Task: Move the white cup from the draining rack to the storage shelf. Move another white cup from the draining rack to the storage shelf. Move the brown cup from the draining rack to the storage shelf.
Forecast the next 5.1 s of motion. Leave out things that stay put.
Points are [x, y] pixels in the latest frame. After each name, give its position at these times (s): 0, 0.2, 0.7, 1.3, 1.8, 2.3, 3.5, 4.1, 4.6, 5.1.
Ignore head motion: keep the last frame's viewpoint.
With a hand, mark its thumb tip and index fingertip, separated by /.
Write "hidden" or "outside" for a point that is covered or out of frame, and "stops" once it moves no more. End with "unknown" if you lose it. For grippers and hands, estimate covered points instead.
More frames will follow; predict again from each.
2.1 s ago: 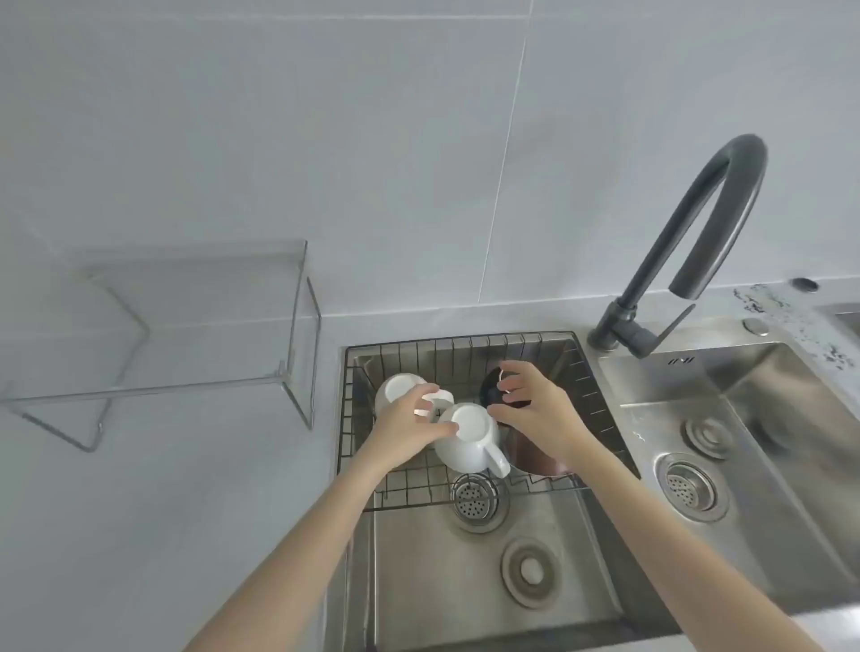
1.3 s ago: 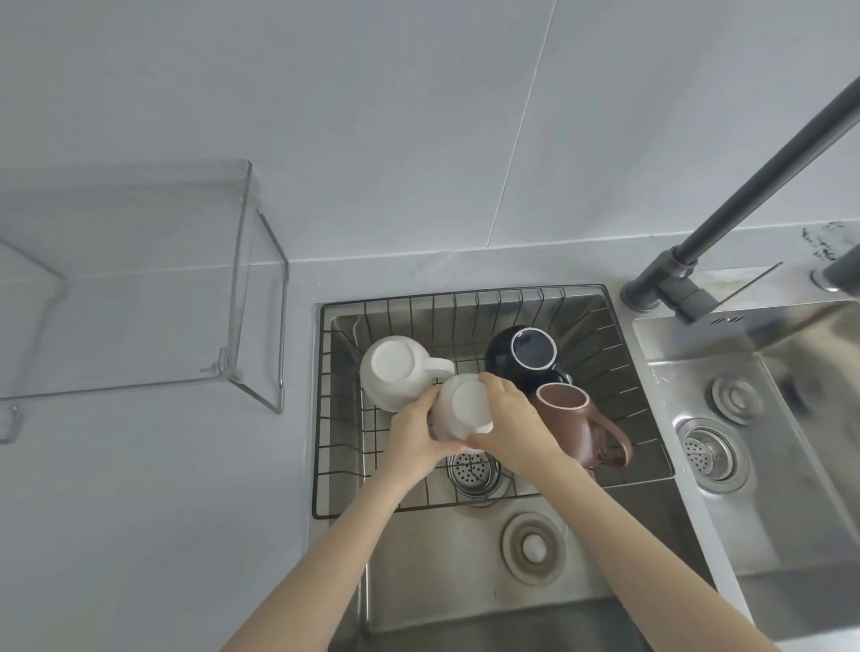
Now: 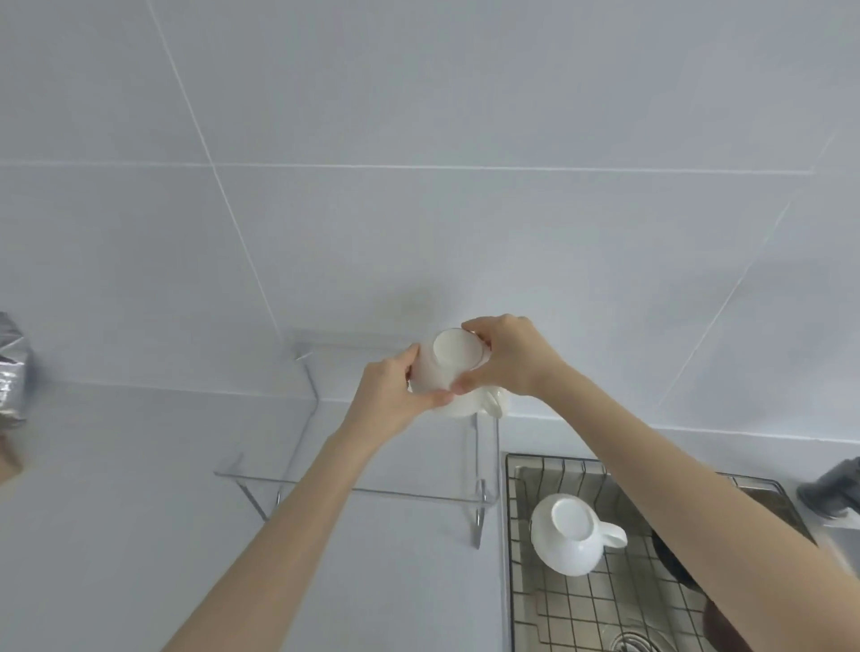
white cup: [568, 534] [568, 534] [568, 534] [571, 528] [561, 536] [582, 528] [428, 437] [425, 438] [420, 444] [420, 444]
brown cup: [723, 628] [723, 628] [723, 628] [723, 628] [723, 628] [723, 628] [723, 628] [723, 628] [723, 628] [760, 628]
left hand: [460, 399]/[430, 376] [452, 400]/[435, 365] [454, 388]/[439, 365] [622, 553]/[603, 506] [605, 560]/[560, 507] [608, 530]/[565, 491] [439, 443]/[398, 437] [438, 447]/[395, 440] [671, 556]/[644, 495] outside/[743, 619]
right hand: [449, 393]/[460, 355] [437, 393]/[449, 360] [440, 379]/[458, 336] [654, 478]/[636, 467] [625, 527]/[617, 521] [641, 516]/[641, 506] [472, 406]/[482, 429] [477, 411]/[476, 436] [771, 496]/[748, 488] [833, 638]/[811, 633]

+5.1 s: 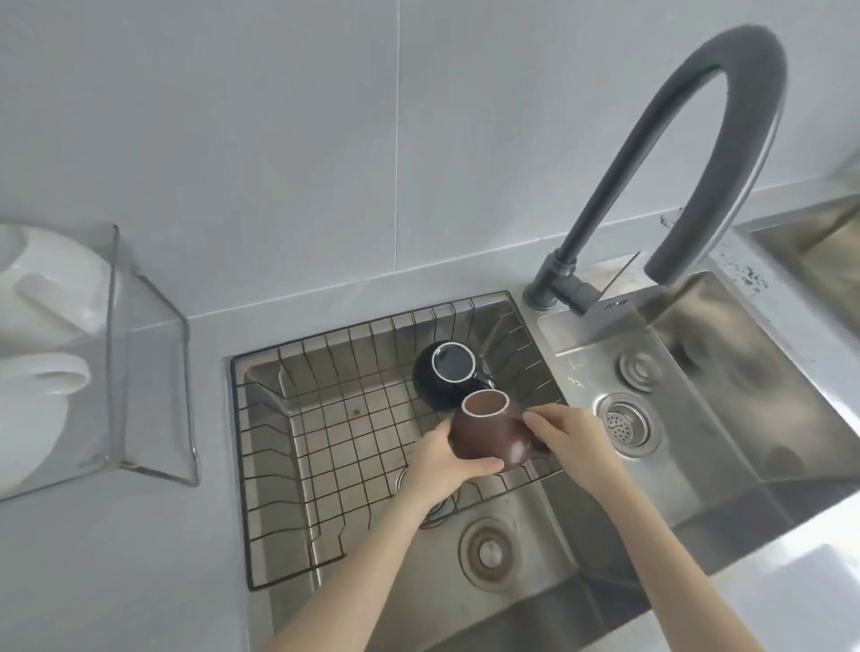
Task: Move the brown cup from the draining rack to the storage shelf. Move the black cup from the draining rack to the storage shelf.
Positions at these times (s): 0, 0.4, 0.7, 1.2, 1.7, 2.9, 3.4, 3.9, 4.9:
brown cup: [489, 428] [437, 397] [60, 337] outside outside outside stops
black cup: [449, 374] [449, 374] [449, 374] [449, 374] [449, 374] [449, 374] [453, 375] [396, 349] outside
left hand: [508, 472]/[476, 427] [456, 441]/[424, 390] [78, 438]/outside outside outside [416, 423]/[388, 373] [466, 400]/[442, 348] [402, 394]/[369, 324] outside
right hand: [530, 418]/[519, 419] [486, 394]/[468, 394] [110, 350]/[59, 337] outside outside [481, 355]/[471, 338] [486, 383]/[484, 378] [432, 358]/[431, 352] outside

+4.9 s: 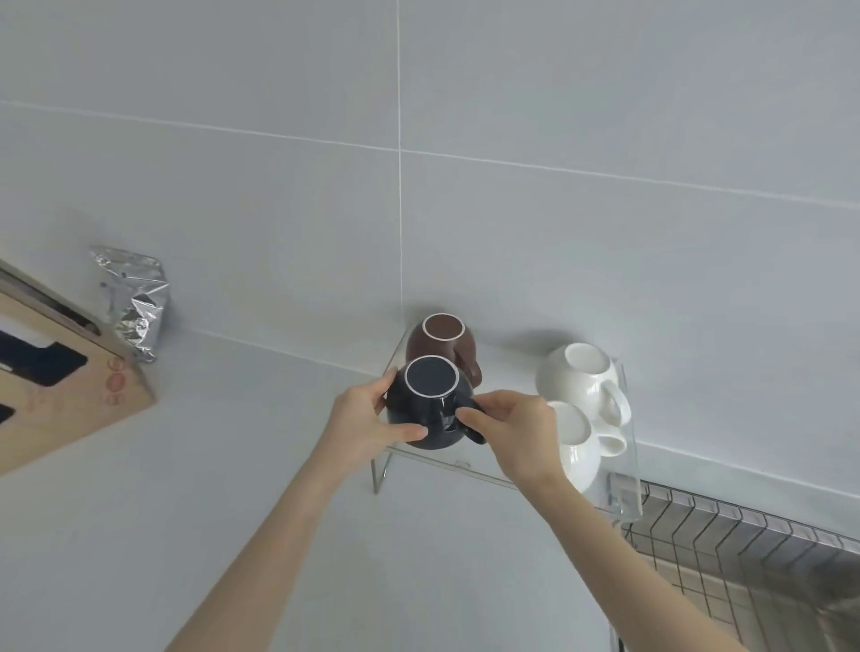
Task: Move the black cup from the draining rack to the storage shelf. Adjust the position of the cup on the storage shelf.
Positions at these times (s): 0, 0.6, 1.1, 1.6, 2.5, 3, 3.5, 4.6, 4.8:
black cup: [430, 401] [416, 408] stops
left hand: [429, 443]/[412, 370] [413, 445]/[406, 395] [387, 366]/[408, 367] [378, 377]/[401, 370] [401, 308]/[422, 321] [421, 301]/[437, 312] [549, 322]/[562, 344] [515, 363]/[527, 372] [521, 413]/[530, 410]
right hand: [462, 414]/[461, 423] [446, 418]/[445, 416] [493, 421]/[478, 412] [483, 400]/[474, 395] [502, 344]/[479, 344] [516, 324]/[498, 325] [661, 405]/[624, 391] [677, 408]/[637, 389] [665, 442]/[621, 418]

